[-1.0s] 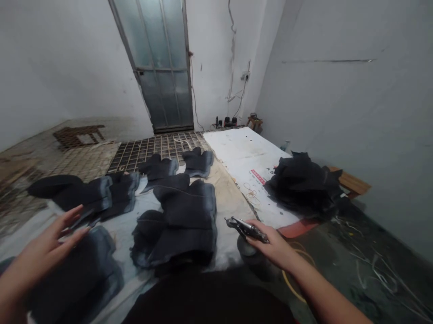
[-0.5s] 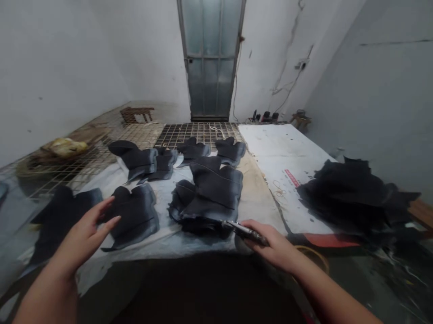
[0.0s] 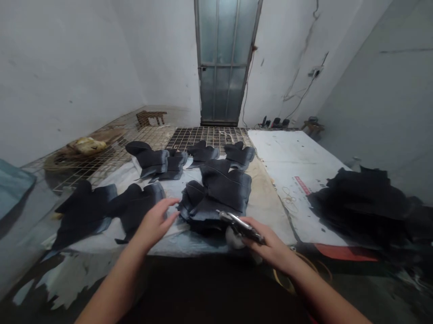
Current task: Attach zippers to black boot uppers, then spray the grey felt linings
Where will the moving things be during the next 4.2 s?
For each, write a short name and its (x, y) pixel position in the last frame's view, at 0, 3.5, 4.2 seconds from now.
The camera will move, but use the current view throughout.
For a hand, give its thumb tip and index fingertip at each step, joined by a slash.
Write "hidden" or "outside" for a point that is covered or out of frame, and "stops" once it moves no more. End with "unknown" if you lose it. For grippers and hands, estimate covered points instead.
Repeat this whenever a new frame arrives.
metal spray gun: (239, 229) (262, 244) (276, 200)
black boot upper: (222, 194) hidden (133, 199)
right hand: (243, 238)/(234, 223) (264, 249)/(258, 238) (273, 192)/(271, 188)

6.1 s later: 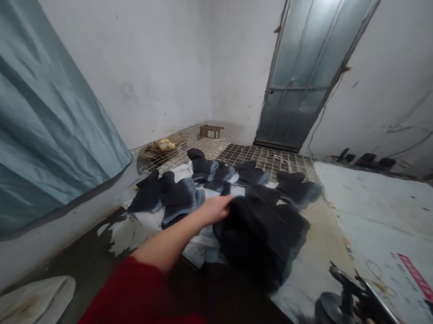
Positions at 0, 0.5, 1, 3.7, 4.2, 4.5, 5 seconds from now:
metal spray gun: hidden hidden (273, 274) (282, 274) (273, 254) (270, 251) (266, 262)
black boot upper: (252, 238) (145, 177) hidden (179, 189) stops
black boot upper: hidden (267, 227) (267, 227) hidden (166, 177) stops
left hand: (227, 208)/(233, 204) (156, 165)/(155, 163) unknown

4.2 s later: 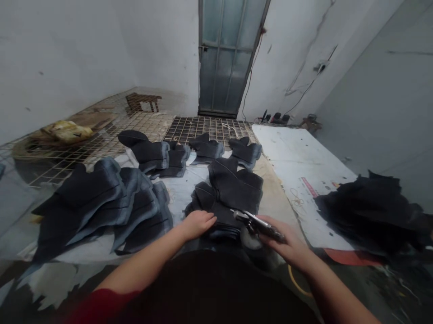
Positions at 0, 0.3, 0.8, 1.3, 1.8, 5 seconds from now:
metal spray gun: (256, 229) (250, 227) (252, 240) (268, 248) (301, 243) (257, 244)
left hand: (213, 222)/(217, 220) (205, 225)/(202, 227) (176, 225)/(175, 224) (180, 230)/(180, 229) (221, 211)/(222, 210) unknown
right hand: (259, 234)/(251, 222) (254, 232)/(246, 220) (256, 245)/(246, 236) (275, 255)/(261, 243) (304, 245)/(292, 235) (264, 254)/(256, 236)

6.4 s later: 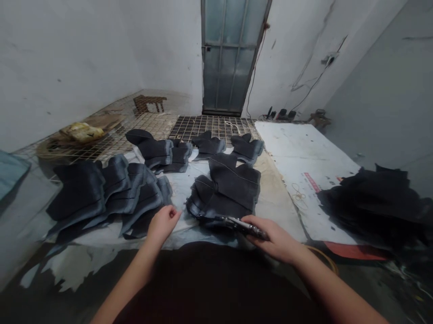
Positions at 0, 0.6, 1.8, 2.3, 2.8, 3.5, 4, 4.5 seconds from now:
metal spray gun: (245, 231) (295, 231) (340, 224) (415, 298) (383, 287) (290, 196) (289, 239) (241, 229)
black boot upper: (231, 189) (231, 189) (227, 188) (306, 199) (301, 199) stops
left hand: (179, 212)/(175, 218) (209, 191)/(206, 194) (237, 168)/(240, 170) (335, 168)/(341, 170) (317, 166)/(329, 159) (187, 166)/(185, 146) (174, 185)/(168, 165) (170, 193)/(165, 175)
right hand: (250, 237)/(239, 227) (298, 234)/(288, 224) (349, 222)/(345, 215) outside/(431, 294) (394, 299)/(388, 282) (288, 188)/(284, 185) (289, 240)/(281, 232) (241, 234)/(234, 224)

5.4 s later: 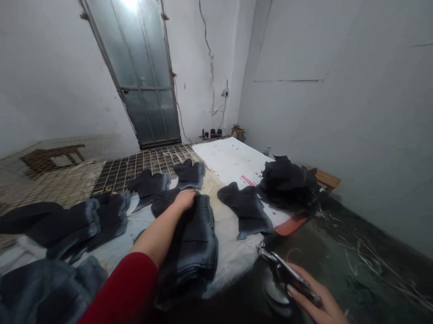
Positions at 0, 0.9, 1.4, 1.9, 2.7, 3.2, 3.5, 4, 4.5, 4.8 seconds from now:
metal spray gun: (282, 277) (298, 260) (310, 253) (300, 252) (216, 226) (244, 231) (250, 263) (211, 289) (239, 271) (275, 271)
black boot upper: (189, 229) (181, 228) (222, 188) (242, 186) (240, 197) stops
black boot upper: hidden hidden hidden (186, 238) (186, 238) (186, 238) (186, 238) (186, 238) (186, 238) (193, 228)
left hand: (196, 201)/(194, 198) (171, 203)/(178, 200) (228, 163)/(229, 162) (241, 200)/(245, 194) outside (141, 295)/(152, 290) (132, 306)/(143, 301) outside (184, 228)/(189, 223) (201, 202)/(199, 199)
right hand: (287, 286)/(279, 267) (303, 257)/(294, 245) (317, 256)/(309, 243) (300, 254)/(291, 241) (214, 227)/(210, 222) (242, 232)/(238, 226) (250, 266)/(243, 260) (213, 297)/(202, 286) (243, 276)/(232, 259) (281, 278)/(272, 258)

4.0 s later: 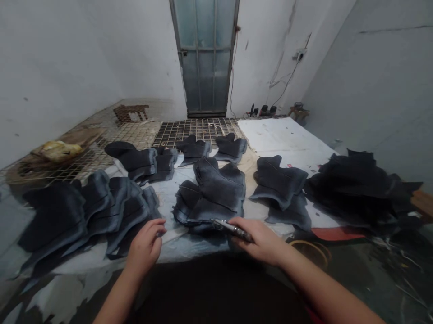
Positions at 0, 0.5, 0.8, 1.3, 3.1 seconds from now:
metal spray gun: (233, 234) (263, 233) (298, 250) (299, 246) (299, 217)
black boot upper: (218, 192) (218, 192) (223, 189) (223, 188) (278, 152)
left hand: (157, 234)/(165, 233) (217, 186)/(222, 183) (235, 171)/(234, 168) (232, 170)/(230, 166) (238, 130)/(244, 115)
right hand: (235, 240)/(226, 229) (267, 238)/(258, 223) (303, 257)/(298, 240) (304, 251)/(301, 236) (301, 219)/(292, 209)

